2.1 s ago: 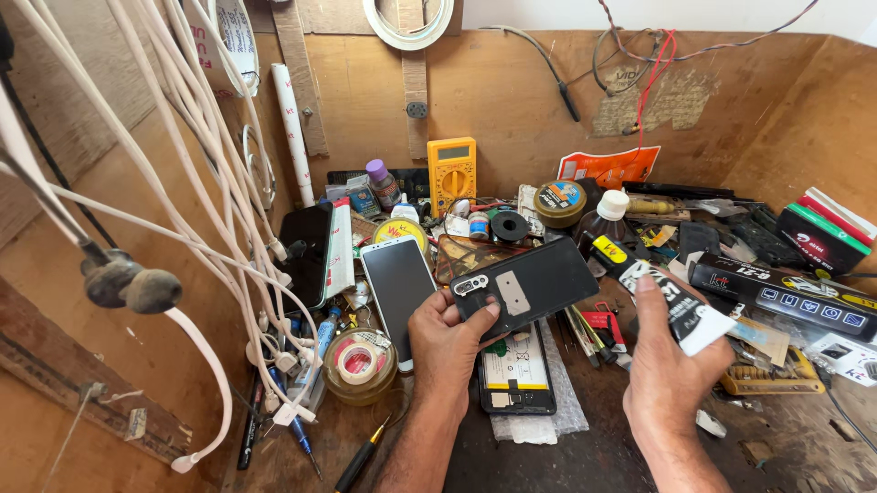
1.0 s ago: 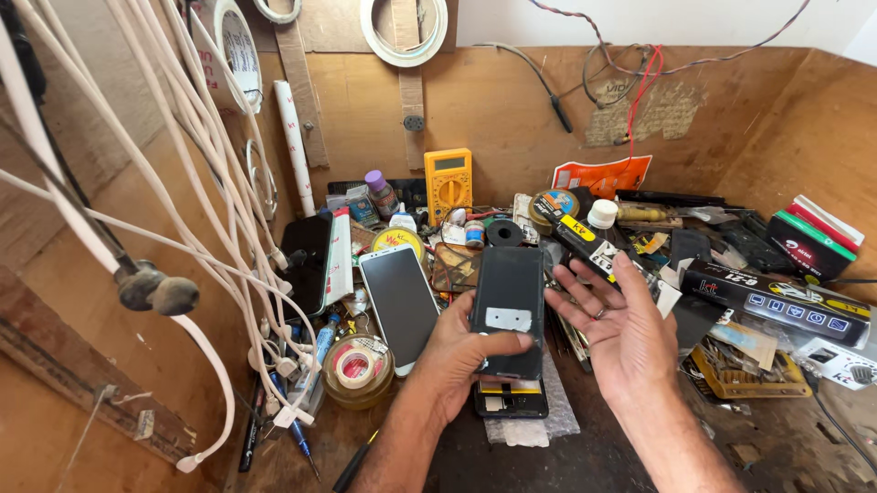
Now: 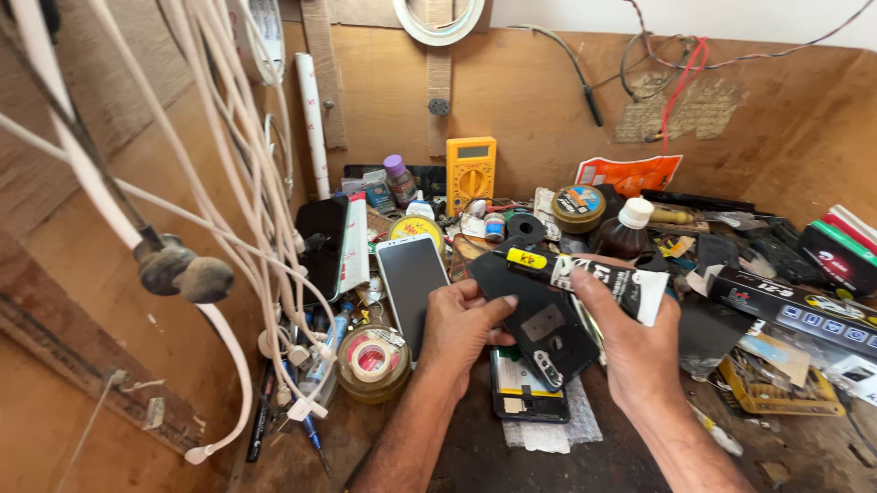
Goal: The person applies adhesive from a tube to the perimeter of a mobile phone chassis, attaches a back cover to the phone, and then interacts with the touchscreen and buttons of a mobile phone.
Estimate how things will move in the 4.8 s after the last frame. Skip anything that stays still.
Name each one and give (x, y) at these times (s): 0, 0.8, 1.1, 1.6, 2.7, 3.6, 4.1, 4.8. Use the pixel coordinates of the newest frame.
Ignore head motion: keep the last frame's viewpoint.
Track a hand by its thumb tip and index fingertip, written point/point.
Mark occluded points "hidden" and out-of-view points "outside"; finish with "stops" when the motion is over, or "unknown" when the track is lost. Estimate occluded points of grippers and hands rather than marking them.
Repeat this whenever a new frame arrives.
black and yellow adhesive tube: (592, 278) (568, 294) (567, 290) (573, 289) (589, 290) (596, 294) (598, 293) (610, 290)
right hand: (584, 282)/(584, 266) (555, 296)/(557, 279) (555, 294)/(557, 276) (555, 293)/(557, 276) (573, 292)/(574, 275) (582, 292)/(585, 279) (584, 291)/(588, 277) (596, 287)/(598, 274)

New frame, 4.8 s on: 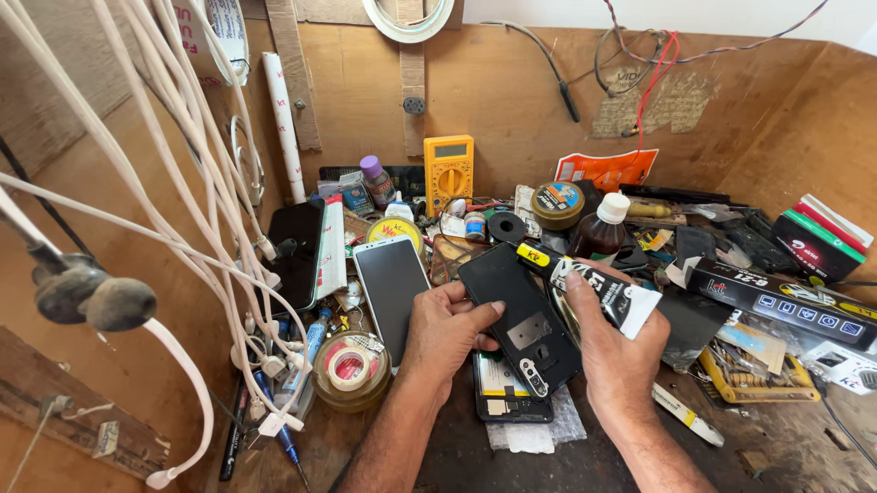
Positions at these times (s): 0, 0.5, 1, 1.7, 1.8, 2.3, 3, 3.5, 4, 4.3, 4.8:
black phone back cover: (519, 319) (513, 295) (512, 304) (507, 312) (507, 317) (510, 312) (516, 298) (522, 279) stops
black and yellow adhesive tube: (591, 285) (648, 286) (563, 291) (546, 295) (545, 299) (552, 296) (608, 302) (553, 314) (550, 316) (558, 314) (560, 316)
left hand: (499, 307)/(499, 294) (486, 297)/(478, 277) (492, 304)/(488, 281) (494, 306)/(493, 284) (493, 306)/(492, 283) (494, 309)/(494, 285) (478, 292)/(482, 282) (491, 301)/(482, 287) (493, 302)/(485, 290) stops
right hand: (576, 283)/(578, 269) (638, 283)/(649, 272) (549, 297)/(550, 276) (530, 301)/(532, 281) (531, 303)/(533, 284) (537, 300)/(538, 280) (596, 302)/(602, 282) (536, 321)/(543, 302) (534, 320)/(539, 301) (540, 318)/(546, 302) (543, 318)/(548, 301)

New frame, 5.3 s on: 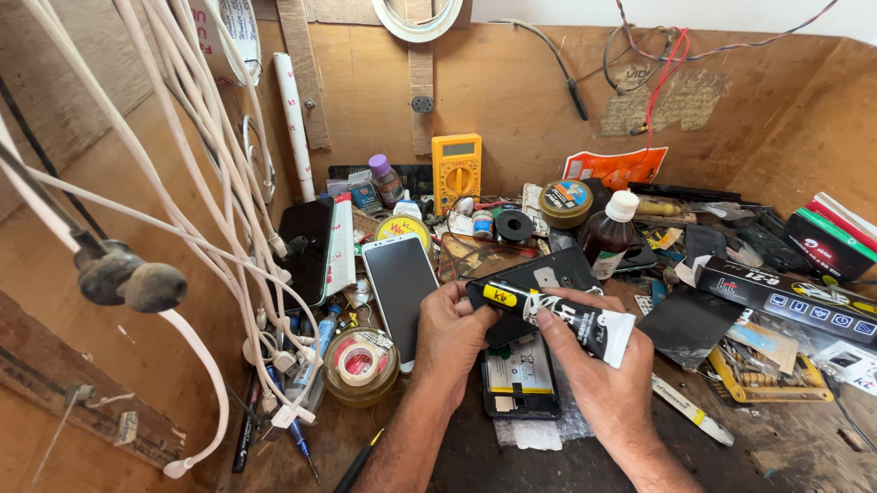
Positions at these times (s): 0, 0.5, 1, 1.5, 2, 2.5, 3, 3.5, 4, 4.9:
black phone back cover: (533, 281) (525, 302) (526, 299) (527, 295) (527, 294) (526, 295) (528, 296) (528, 296) (524, 288) (522, 290)
black and yellow adhesive tube: (559, 316) (582, 309) (593, 306) (603, 303) (614, 299) (633, 293) (648, 294) (654, 292) (675, 294) (614, 302)
right hand: (546, 321)/(552, 302) (567, 311)/(573, 297) (574, 309)/(579, 293) (588, 306)/(590, 292) (600, 299)/(604, 286) (619, 293)/(623, 283) (635, 289)/(641, 282) (640, 287)/(649, 280) (661, 287)/(675, 280) (599, 301)/(608, 286)

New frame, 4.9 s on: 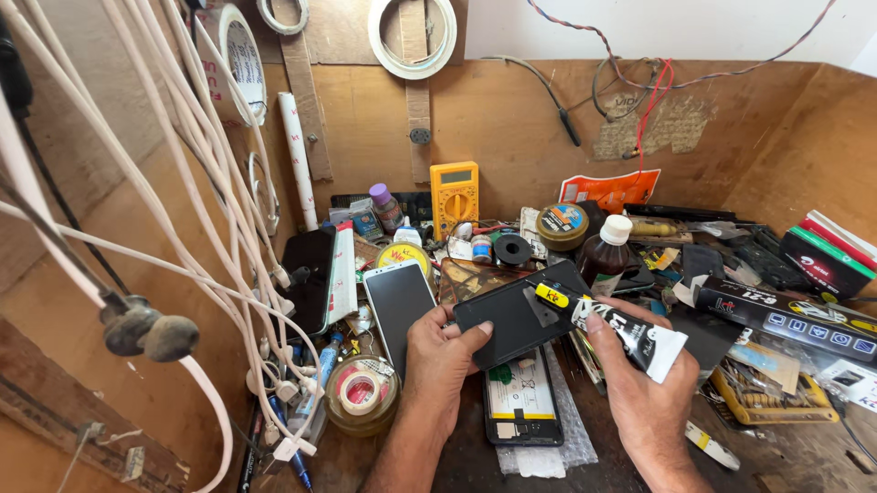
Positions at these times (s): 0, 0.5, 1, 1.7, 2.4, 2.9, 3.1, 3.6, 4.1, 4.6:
black phone back cover: (519, 314) (522, 317) (523, 318) (524, 318) (510, 307) (507, 302) (521, 307) (517, 335) (519, 348) (518, 350)
black and yellow adhesive tube: (610, 325) (622, 323) (634, 317) (649, 313) (660, 316) (678, 321) (681, 321) (678, 317) (593, 319) (551, 324)
left hand: (488, 328)/(480, 305) (489, 330)/(481, 307) (488, 330)/(478, 306) (487, 330)/(471, 305) (475, 323)/(467, 308) (487, 328)/(485, 303) (497, 332)/(495, 313) (513, 345)/(502, 302) (509, 338)/(505, 319) (512, 342)/(505, 320)
right hand: (595, 323)/(604, 308) (604, 320)/(608, 305) (620, 313)/(624, 303) (635, 310)/(641, 304) (649, 314)/(657, 305) (675, 313)/(693, 305) (675, 312)/(705, 303) (676, 313)/(696, 299) (579, 323)/(584, 300) (533, 324)/(539, 304)

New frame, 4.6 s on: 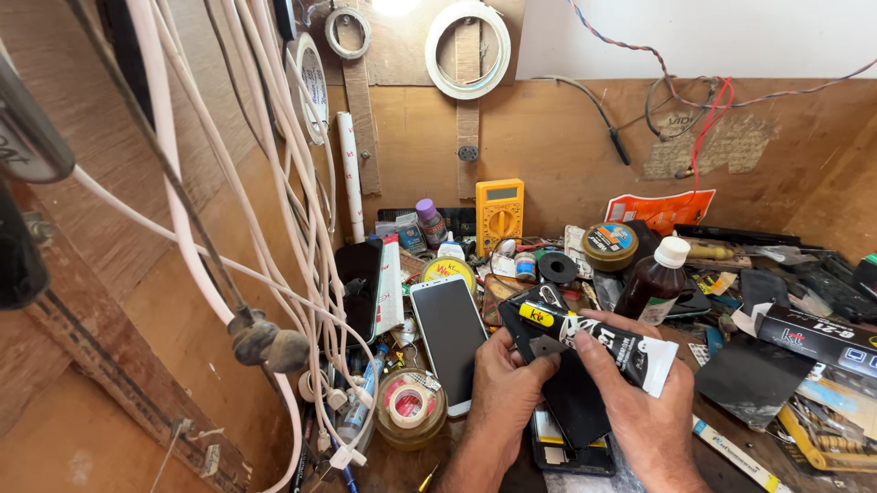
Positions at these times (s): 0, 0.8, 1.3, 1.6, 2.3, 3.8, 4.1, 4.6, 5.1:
black phone back cover: (563, 367) (566, 372) (562, 367) (562, 367) (561, 366) (561, 362) (561, 361) (547, 356) (551, 360)
black and yellow adhesive tube: (600, 342) (591, 345) (597, 337) (600, 339) (611, 336) (652, 329) (662, 325) (819, 409) outside
left hand: (557, 359)/(549, 336) (557, 359)/(551, 338) (556, 359)/(550, 334) (557, 360)/(549, 332) (556, 357)/(549, 330) (555, 357)/(549, 330) (554, 357)/(549, 329) (534, 336)/(522, 317) (527, 328)/(523, 321)
right hand: (581, 341)/(587, 321) (576, 346)/(582, 325) (579, 340)/(587, 319) (582, 338)/(590, 318) (593, 334)/(600, 316) (630, 323)/(636, 309) (647, 321)/(652, 310) (815, 410)/(821, 394) outside

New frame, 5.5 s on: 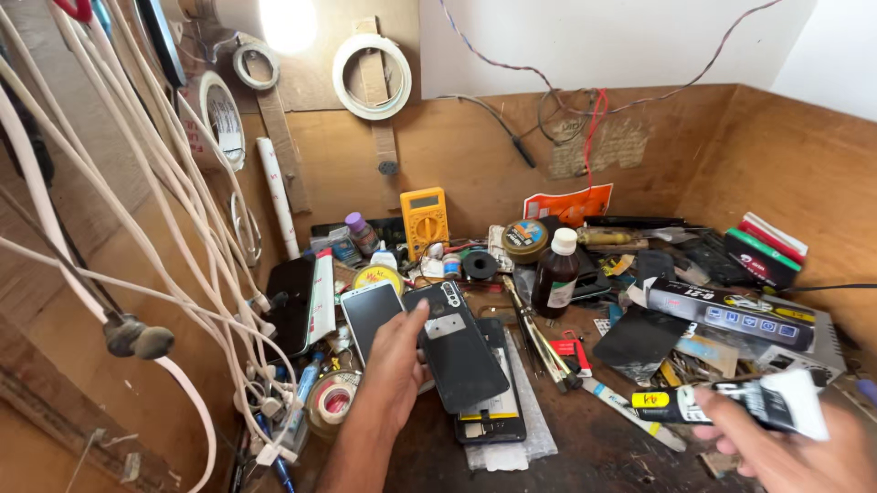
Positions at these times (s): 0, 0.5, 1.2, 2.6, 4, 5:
black phone back cover: (454, 346) (469, 326) (438, 350) (450, 353) stops
black and yellow adhesive tube: (729, 404) (709, 437) (706, 428) (517, 329) (537, 343) (491, 319)
small black tube cap: hidden hidden hidden hidden (599, 292) (539, 292)
left hand: (421, 305)/(438, 314) (437, 280)/(458, 298) (435, 320)/(437, 319) (545, 324)/(528, 328) (560, 347)/(541, 338) (494, 327)/(477, 317)
right hand: (707, 405)/(721, 412) (698, 427)/(706, 427) (718, 431)/(704, 412) (580, 359)/(577, 352) (614, 281)/(603, 275) (555, 286)/(542, 284)

